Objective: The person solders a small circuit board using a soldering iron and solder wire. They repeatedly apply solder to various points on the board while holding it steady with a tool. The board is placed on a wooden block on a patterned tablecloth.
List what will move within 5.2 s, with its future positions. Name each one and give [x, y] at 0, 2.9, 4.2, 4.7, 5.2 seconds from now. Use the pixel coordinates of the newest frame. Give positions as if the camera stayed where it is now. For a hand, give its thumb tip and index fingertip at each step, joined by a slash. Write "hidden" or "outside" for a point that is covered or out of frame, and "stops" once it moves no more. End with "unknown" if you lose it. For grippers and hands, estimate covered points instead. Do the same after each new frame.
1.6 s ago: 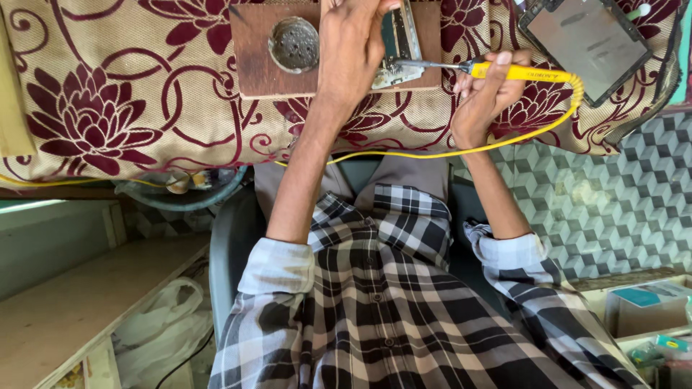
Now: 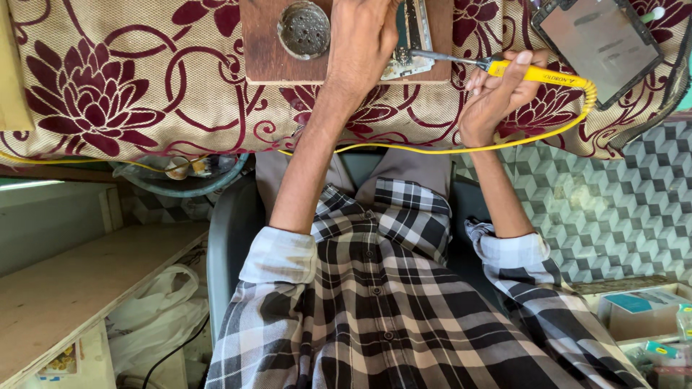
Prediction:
yellow soldering iron: [504, 69] [493, 63] stops
right hand: [526, 60]/[513, 62] [514, 56]/[500, 52] [514, 59]/[499, 56] [513, 57]/[499, 54] [510, 55]/[498, 56]

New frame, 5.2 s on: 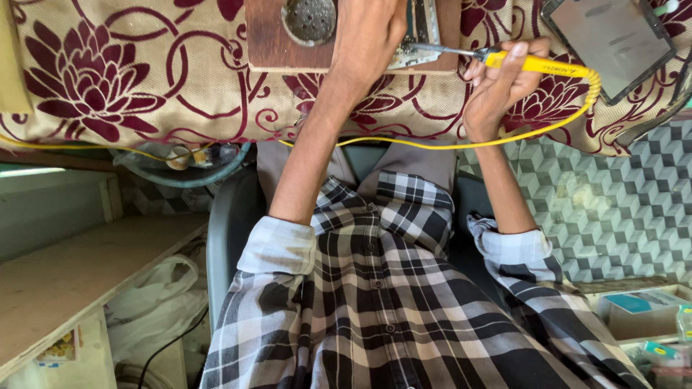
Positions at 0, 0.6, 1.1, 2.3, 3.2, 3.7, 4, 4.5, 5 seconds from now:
yellow soldering iron: [503, 61] [520, 50] [517, 48] [552, 53] [538, 274] [550, 293] [572, 311] [590, 285] [573, 287]
orange screwdriver with grey cap: hidden outside [385, 46] [266, 47] [392, 279] [414, 315] [445, 312] [408, 287] [412, 281]
round metal tin: [309, 19] [309, 19] [309, 19] [308, 27] [444, 127] [450, 171] [456, 184] [424, 169] [410, 173]
opened white phone with circuit board: [416, 26] outside outside outside stops
left hand: [400, 0]/outside outside [387, 51]/[399, 43] [333, 63]/[251, 44] [458, 160]/[376, 140] [440, 196]/[393, 185] [441, 209]/[423, 202] [386, 194]/[385, 188] [396, 214]/[392, 198]
right hand: [523, 49]/[511, 50] [545, 54]/[528, 40] [549, 45]/[519, 44] [587, 53]/[547, 65] [541, 276]/[552, 236] [556, 305]/[572, 266] [584, 326]/[589, 278] [601, 288]/[555, 246] [567, 283]/[554, 231]

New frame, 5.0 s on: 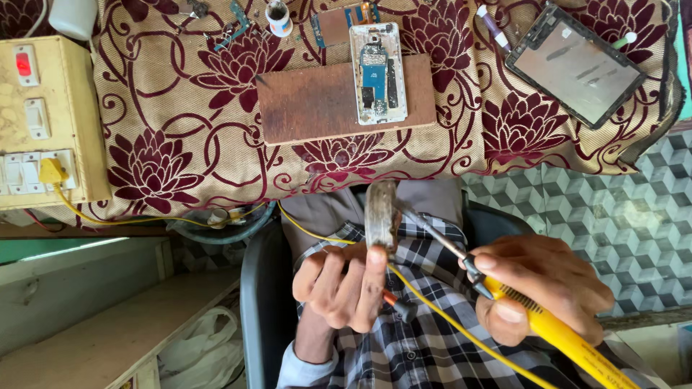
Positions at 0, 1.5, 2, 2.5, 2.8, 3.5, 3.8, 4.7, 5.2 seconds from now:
yellow soldering iron: [508, 296] [529, 306] [517, 298] [525, 290] [504, 299] [529, 125] [529, 105] [501, 103] [498, 104]
orange screwdriver with grey cap: [391, 300] [390, 317] [388, 310] [386, 305] [389, 309] [301, 132] [318, 131] [363, 93] [355, 82]
round metal tin: [381, 216] [390, 224] [380, 228] [376, 219] [380, 228] [315, 106] [311, 88] stops
left hand: [379, 248]/[367, 236] [379, 237]/[361, 237] [375, 248]/[364, 250] [372, 238]/[357, 235] [386, 253]/[365, 249] [341, 117]/[280, 108] [331, 128]/[322, 128] [375, 98]/[374, 111] [362, 83]/[365, 57]
right hand: [497, 292]/[495, 252] [533, 312]/[521, 291] [520, 293]/[499, 263] [539, 297]/[494, 260] [510, 296]/[493, 262] [558, 124]/[529, 115] [567, 110]/[532, 97] [525, 102]/[501, 96] [521, 104]/[498, 97]

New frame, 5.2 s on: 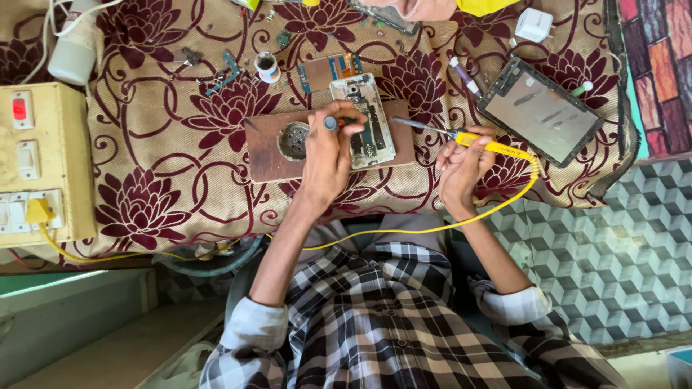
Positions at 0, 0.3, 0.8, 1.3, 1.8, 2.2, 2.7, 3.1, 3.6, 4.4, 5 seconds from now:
yellow soldering iron: [469, 138] [471, 137] [474, 138] [461, 147] [460, 146] [458, 146] [458, 147] [459, 149] [452, 152] [447, 151] [444, 150]
orange screwdriver with grey cap: [334, 124] [334, 141] [296, 132] [337, 107] [336, 93] [339, 98] [339, 97] [341, 95] [358, 105] stops
left hand: [341, 124]/[343, 103] [340, 140]/[334, 112] [303, 133]/[298, 105] [335, 115]/[344, 106] [336, 112]/[346, 87] [335, 121]/[347, 91] [336, 120]/[348, 94] [337, 123]/[349, 100] [346, 126]/[361, 104] [347, 123]/[358, 108] [347, 120]/[359, 113]
right hand: [490, 139]/[469, 132] [493, 138]/[471, 128] [497, 141]/[475, 128] [479, 143]/[460, 140] [480, 143]/[462, 139] [479, 142]/[460, 139] [479, 141]/[460, 140] [480, 142]/[460, 142] [466, 142]/[452, 145] [457, 141]/[446, 145] [454, 141]/[443, 143]

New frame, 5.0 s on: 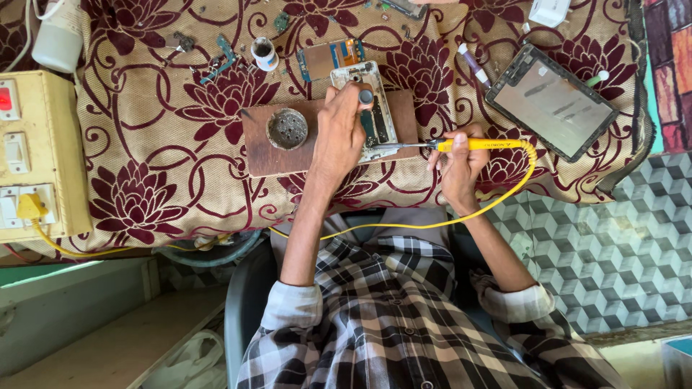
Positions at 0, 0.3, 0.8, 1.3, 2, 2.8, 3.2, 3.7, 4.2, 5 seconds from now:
yellow soldering iron: [451, 145] [449, 145] [454, 144] [449, 146] [449, 139] [453, 139] [451, 140] [445, 138] [448, 130] [455, 131]
orange screwdriver with grey cap: [365, 98] [368, 101] [367, 99] [367, 100] [367, 99] [375, 99] [372, 96] [373, 94] [387, 103] [351, 95]
left hand: [350, 112]/[363, 105] [353, 116]/[360, 110] [350, 116]/[363, 104] [350, 114]/[362, 106] [351, 113]/[360, 106] [359, 117]/[365, 111] [358, 112]/[364, 109] [363, 105]/[365, 105] [369, 118]/[377, 107] [342, 109]/[363, 96]
right hand: [463, 135]/[450, 137] [458, 140]/[447, 140] [464, 137]/[450, 136] [460, 135]/[445, 137] [460, 133]/[445, 133] [457, 132]/[444, 136] [458, 131]/[445, 135] [452, 128]/[441, 133] [454, 121]/[443, 123] [469, 122]/[451, 123]

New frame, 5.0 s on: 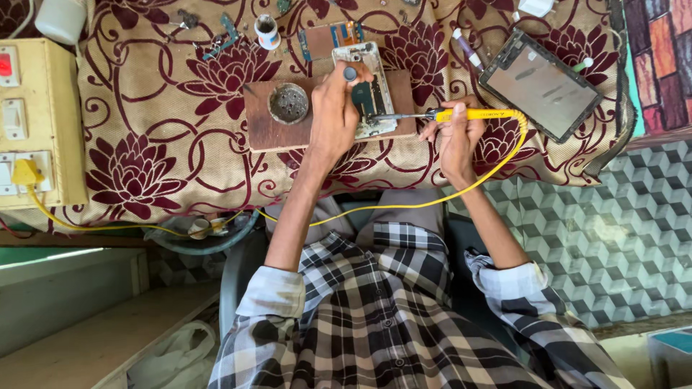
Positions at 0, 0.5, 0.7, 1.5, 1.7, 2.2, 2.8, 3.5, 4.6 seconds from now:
orange screwdriver with grey cap: [350, 76] [355, 76] [357, 79] [362, 82] [358, 79] [357, 78] [359, 83] [351, 83] [332, 62]
left hand: [341, 89]/[362, 76] [346, 89]/[366, 75] [348, 90]/[367, 77] [350, 96]/[367, 79] [345, 93]/[365, 77] [347, 89]/[366, 75] [348, 92]/[367, 81] [349, 91]/[364, 76] [336, 72]/[346, 69]

